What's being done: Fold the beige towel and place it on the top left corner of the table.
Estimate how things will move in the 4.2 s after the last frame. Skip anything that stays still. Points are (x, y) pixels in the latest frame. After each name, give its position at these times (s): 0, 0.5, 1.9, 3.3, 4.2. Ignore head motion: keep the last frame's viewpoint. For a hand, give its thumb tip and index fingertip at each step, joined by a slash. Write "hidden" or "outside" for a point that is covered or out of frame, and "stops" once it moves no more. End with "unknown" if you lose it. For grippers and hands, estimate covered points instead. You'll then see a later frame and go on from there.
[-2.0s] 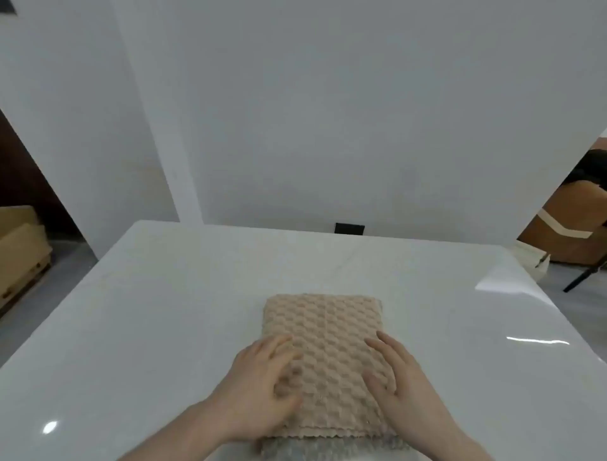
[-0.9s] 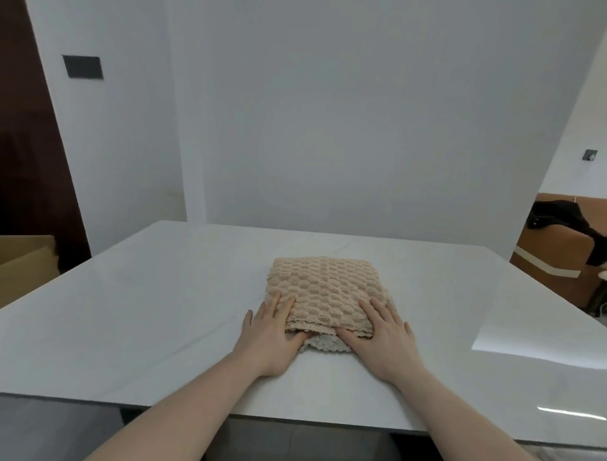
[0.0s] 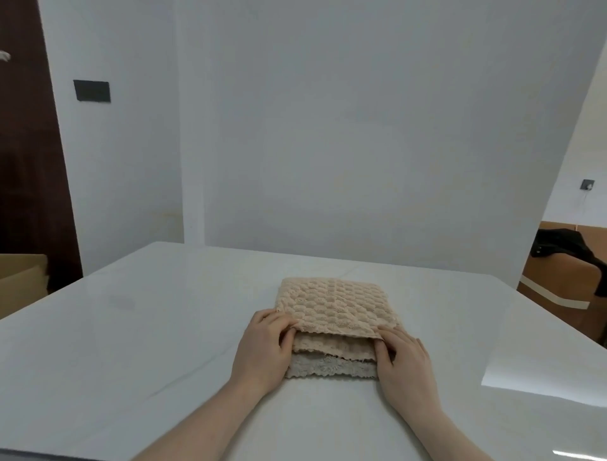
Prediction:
beige checker-textured towel: (335, 306) (349, 289) (274, 402) (274, 401) (261, 362)
left hand: (295, 326)/(301, 322) (295, 276)/(306, 267) (205, 301)/(195, 323) (213, 317)/(214, 332) (187, 277)/(196, 283)
right hand: (378, 342)/(370, 335) (406, 289)/(391, 278) (340, 316)/(338, 326) (334, 323)/(329, 327) (346, 300)/(336, 297)

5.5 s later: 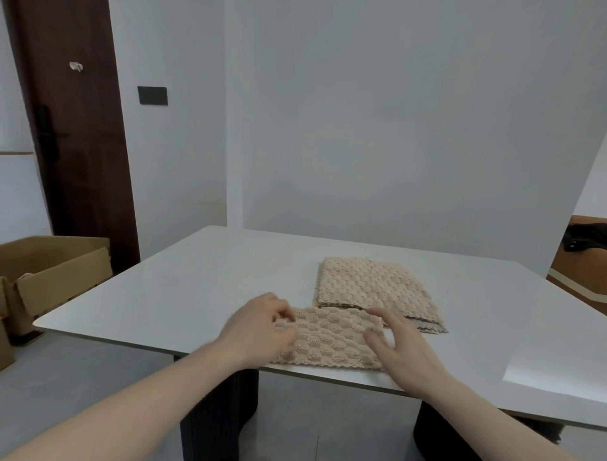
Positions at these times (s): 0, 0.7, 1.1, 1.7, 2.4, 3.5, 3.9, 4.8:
beige checker-textured towel: (324, 337) (319, 338) (309, 339) (314, 340) (276, 334) (270, 336) (275, 335) (280, 332)
left hand: (295, 326)/(295, 323) (299, 331)/(289, 305) (273, 321)/(261, 298) (263, 322)/(261, 304) (253, 308)/(265, 313) (266, 319)/(274, 300) (269, 322)/(268, 299) (267, 319)/(255, 291)
right hand: (366, 330)/(363, 312) (345, 341)/(352, 314) (355, 327)/(369, 310) (362, 336)/(375, 339) (280, 290)/(288, 281) (278, 327)/(283, 302) (282, 332)/(292, 306) (290, 330)/(307, 304)

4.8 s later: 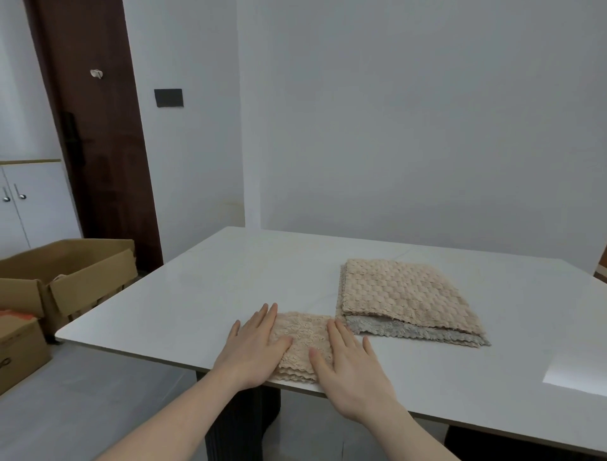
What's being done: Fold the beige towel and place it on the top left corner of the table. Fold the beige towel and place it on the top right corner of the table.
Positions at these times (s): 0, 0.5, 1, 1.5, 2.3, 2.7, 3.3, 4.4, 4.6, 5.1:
beige checker-textured towel: (303, 346) (302, 357) (294, 356) (262, 268) (220, 227) (211, 227) (206, 239) (230, 240) stops
left hand: (289, 331)/(275, 300) (273, 324)/(257, 300) (277, 328)/(273, 332) (226, 234)/(236, 230) (184, 198)/(193, 197) (178, 200)/(187, 199) (184, 219)/(192, 214) (174, 225)/(193, 223) (142, 228)/(166, 229) (184, 202)/(201, 198)
right hand: (314, 346)/(332, 315) (334, 348)/(336, 319) (318, 327)/(318, 336) (293, 241)/(292, 248) (232, 204)/(234, 210) (221, 207)/(224, 212) (211, 220)/(215, 226) (198, 221)/(217, 225) (180, 221)/(200, 222) (206, 191)/(220, 186)

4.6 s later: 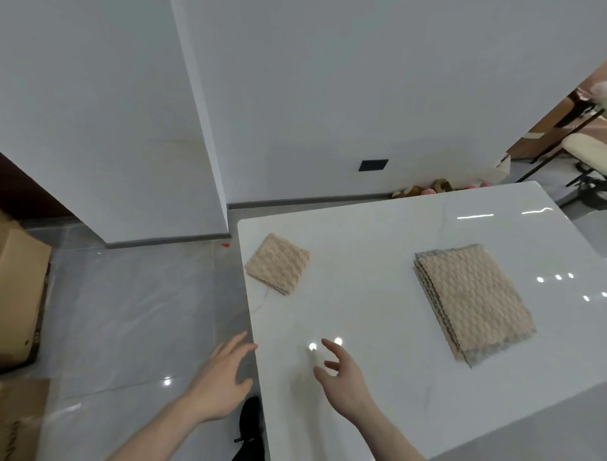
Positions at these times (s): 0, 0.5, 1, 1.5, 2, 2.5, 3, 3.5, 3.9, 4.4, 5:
left hand: (250, 378)/(256, 342) (337, 367)/(337, 335) (484, 441)/(478, 400) outside/(469, 448) (555, 459)/(541, 423) outside/(596, 385) (497, 351)/(491, 331) (493, 354)/(485, 335) (485, 357)/(478, 341) (483, 353)/(487, 349) (482, 357)/(491, 345)
right hand: (318, 366)/(321, 337) (395, 375)/(392, 346) (541, 429)/(534, 399) outside/(578, 435) outside outside (536, 340)/(525, 323) (518, 340)/(516, 326) (527, 344)/(525, 327) (531, 337)/(527, 330) (534, 328)/(526, 324)

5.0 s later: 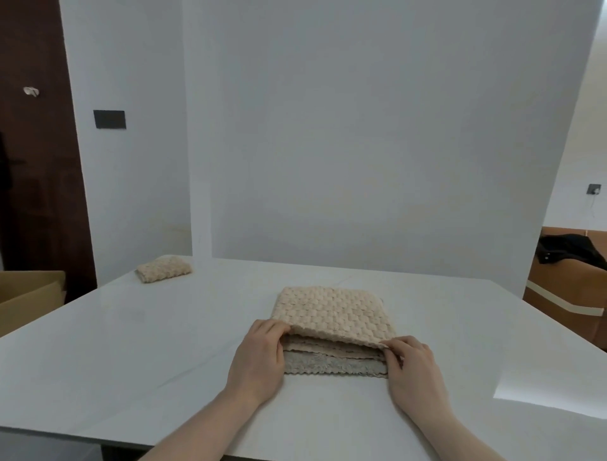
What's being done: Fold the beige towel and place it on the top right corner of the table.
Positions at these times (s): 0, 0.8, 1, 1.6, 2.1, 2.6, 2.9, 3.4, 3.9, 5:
beige textured towel: (334, 316) (350, 291) (352, 287) (367, 384) (364, 396) (362, 379) (362, 376) (364, 380) (365, 398) (348, 401)
left hand: (273, 341)/(291, 329) (285, 301)/(296, 252) (282, 273)/(293, 220) (268, 254)/(280, 251) (293, 296)/(298, 300) (301, 288)/(299, 299) (299, 291)/(305, 294) (300, 314)/(305, 314) (295, 377)/(299, 369) (296, 441)/(289, 444)
right hand: (389, 351)/(381, 347) (418, 292)/(401, 287) (433, 267)/(415, 264) (477, 267)/(460, 267) (440, 313)/(436, 322) (423, 303)/(422, 314) (421, 305)/(415, 306) (439, 331)/(429, 332) (450, 393)/(442, 399) (415, 412)/(413, 379)

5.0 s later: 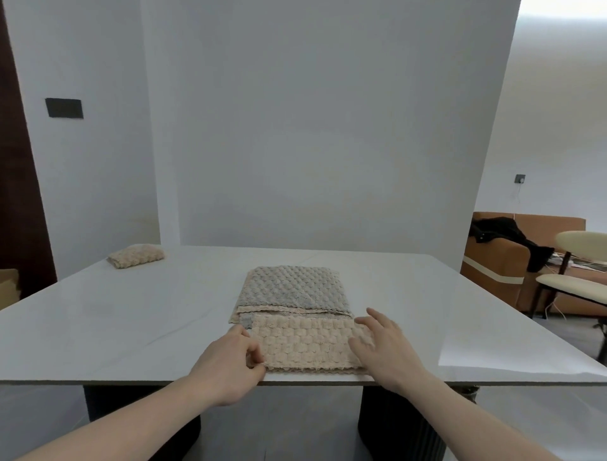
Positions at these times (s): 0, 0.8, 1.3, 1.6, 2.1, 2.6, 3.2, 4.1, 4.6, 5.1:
beige textured towel: (307, 343) (324, 345) (315, 346) (310, 347) (313, 343) (292, 341) (280, 348) (279, 339) stops
left hand: (265, 363)/(260, 366) (322, 347)/(308, 318) (266, 327)/(252, 304) (254, 329)/(249, 323) (256, 328)/(253, 327) (250, 326)/(250, 320) (246, 320)/(251, 332) (268, 332)/(268, 300) (270, 333)/(266, 312) (258, 325)/(254, 316)
right hand: (352, 337)/(353, 318) (341, 348)/(349, 320) (364, 320)/(374, 311) (368, 337)/(380, 321) (370, 327)/(375, 331) (317, 287)/(321, 281) (269, 321)/(273, 303) (292, 336)/(296, 312) (292, 337)/(302, 313) (303, 333)/(309, 309)

